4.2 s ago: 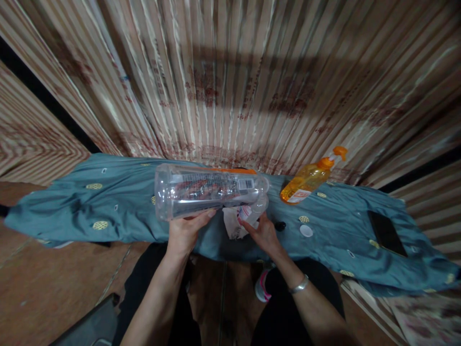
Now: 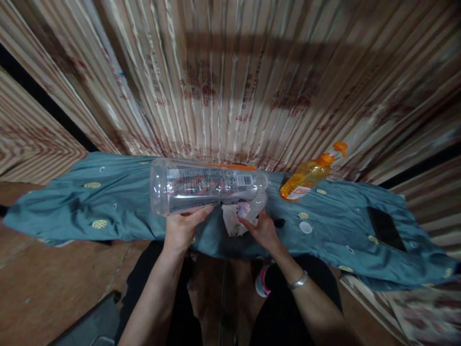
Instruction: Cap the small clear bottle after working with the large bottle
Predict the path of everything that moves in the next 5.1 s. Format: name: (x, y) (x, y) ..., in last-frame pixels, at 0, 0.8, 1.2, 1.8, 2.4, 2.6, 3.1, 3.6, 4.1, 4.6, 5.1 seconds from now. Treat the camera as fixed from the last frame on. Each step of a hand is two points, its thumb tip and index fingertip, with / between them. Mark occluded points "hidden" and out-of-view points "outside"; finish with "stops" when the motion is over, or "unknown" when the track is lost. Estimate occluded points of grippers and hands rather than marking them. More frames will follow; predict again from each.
large clear plastic bottle with orange label: (205, 186) (205, 184) (205, 183) (205, 181) (206, 178) (206, 177) (208, 175) (206, 179) (205, 182) stops
left hand: (214, 204)/(200, 179) (214, 204)/(197, 175) (214, 203)/(194, 171) (214, 202)/(199, 173) (213, 199)/(198, 172) (213, 198)/(198, 169) (216, 197)/(202, 169) (214, 201)/(201, 173) (210, 202)/(198, 178) (213, 204)/(195, 173) (215, 203)/(191, 167)

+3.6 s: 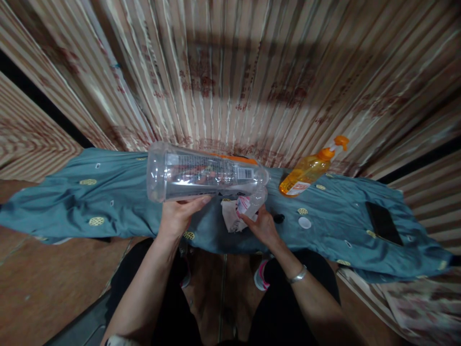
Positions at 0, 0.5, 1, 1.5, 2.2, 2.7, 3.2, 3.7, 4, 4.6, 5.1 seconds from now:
left hand: (213, 196)/(199, 168) (209, 198)/(196, 174) (212, 199)/(193, 168) (213, 198)/(189, 162) (213, 197)/(191, 163) (214, 197)/(186, 161) (213, 197)/(187, 161) (214, 196)/(190, 163) (213, 196)/(189, 162) (214, 195)/(189, 162) (214, 196)/(192, 164)

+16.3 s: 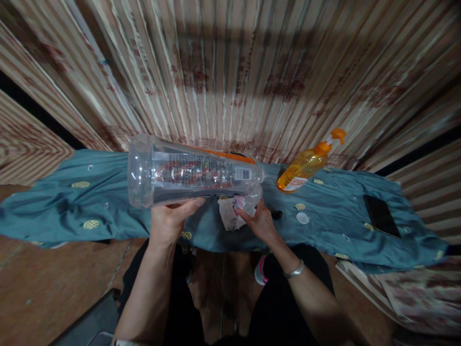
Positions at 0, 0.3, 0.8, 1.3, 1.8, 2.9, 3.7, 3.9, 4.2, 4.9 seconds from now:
left hand: (206, 196)/(191, 171) (205, 196)/(192, 173) (205, 196)/(193, 175) (204, 195)/(195, 180) (203, 195)/(194, 179) (203, 198)/(192, 185) (205, 199)/(191, 184) (204, 200)/(192, 182) (204, 201)/(193, 190) (204, 198)/(193, 185)

